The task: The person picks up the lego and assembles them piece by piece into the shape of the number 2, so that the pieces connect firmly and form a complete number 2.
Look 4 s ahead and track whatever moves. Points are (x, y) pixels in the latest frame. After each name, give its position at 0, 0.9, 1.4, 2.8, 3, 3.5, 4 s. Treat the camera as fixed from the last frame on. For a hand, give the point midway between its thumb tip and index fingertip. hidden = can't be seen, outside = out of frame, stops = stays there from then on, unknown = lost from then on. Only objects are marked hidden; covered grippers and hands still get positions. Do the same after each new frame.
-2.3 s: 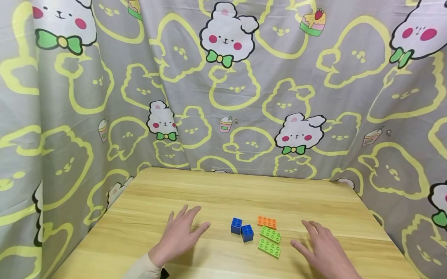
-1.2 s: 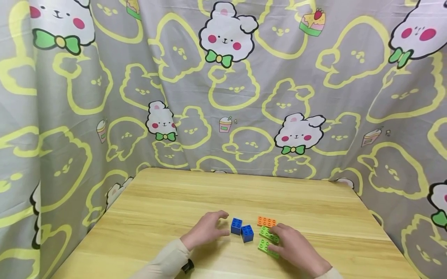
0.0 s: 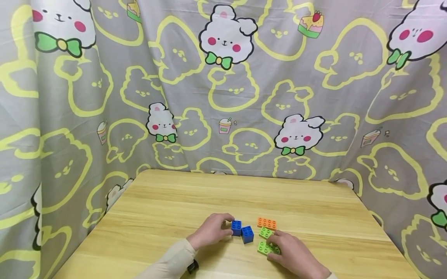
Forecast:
blue square lego brick: (236, 228) (231, 233) (232, 237) (240, 242) (241, 243) (246, 246) (248, 248)
light green lego plate: (267, 249) (266, 249) (264, 250) (256, 253) stops
left hand: (235, 230) (230, 236) (231, 240) (238, 244) (240, 244) (244, 250) (245, 253)
right hand: (268, 256) (268, 255) (266, 256) (257, 258) (255, 259) stops

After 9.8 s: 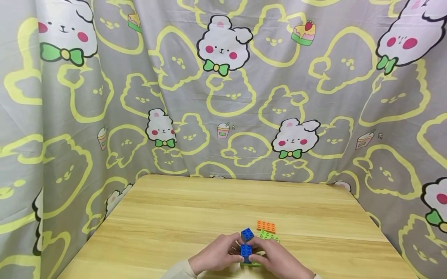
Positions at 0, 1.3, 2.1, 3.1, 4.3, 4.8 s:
right hand: (246, 256) (246, 255) (246, 255) (260, 241) (271, 244) (272, 242)

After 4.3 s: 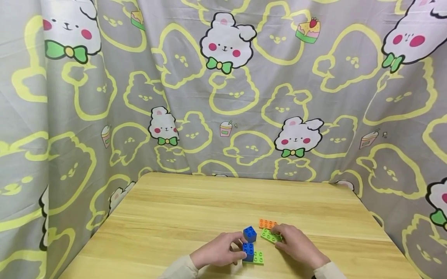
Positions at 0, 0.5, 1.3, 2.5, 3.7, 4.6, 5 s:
light green lego plate: (272, 236) (272, 235) (267, 232) (258, 237) (255, 245) stops
left hand: (247, 255) (248, 254) (249, 253) (249, 239) (251, 249) (249, 252) (248, 253)
right hand: (273, 242) (274, 240) (270, 236) (262, 241) (254, 249) (249, 250) (250, 252)

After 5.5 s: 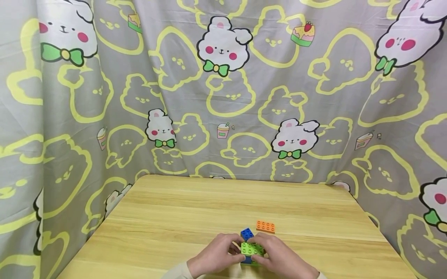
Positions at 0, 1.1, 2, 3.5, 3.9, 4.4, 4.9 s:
right hand: (247, 254) (246, 253) (246, 254) (246, 253) (253, 242) (253, 235) (250, 236)

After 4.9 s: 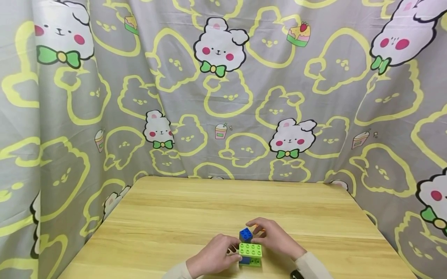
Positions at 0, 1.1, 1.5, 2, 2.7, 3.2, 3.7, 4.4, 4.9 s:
blue square lego brick: (246, 235) (249, 234) (253, 232) (255, 232) (255, 235) (256, 239) (256, 242) stops
right hand: (248, 236) (250, 236) (253, 230) (256, 230) (255, 232) (256, 237) (255, 242) (253, 248) (253, 249)

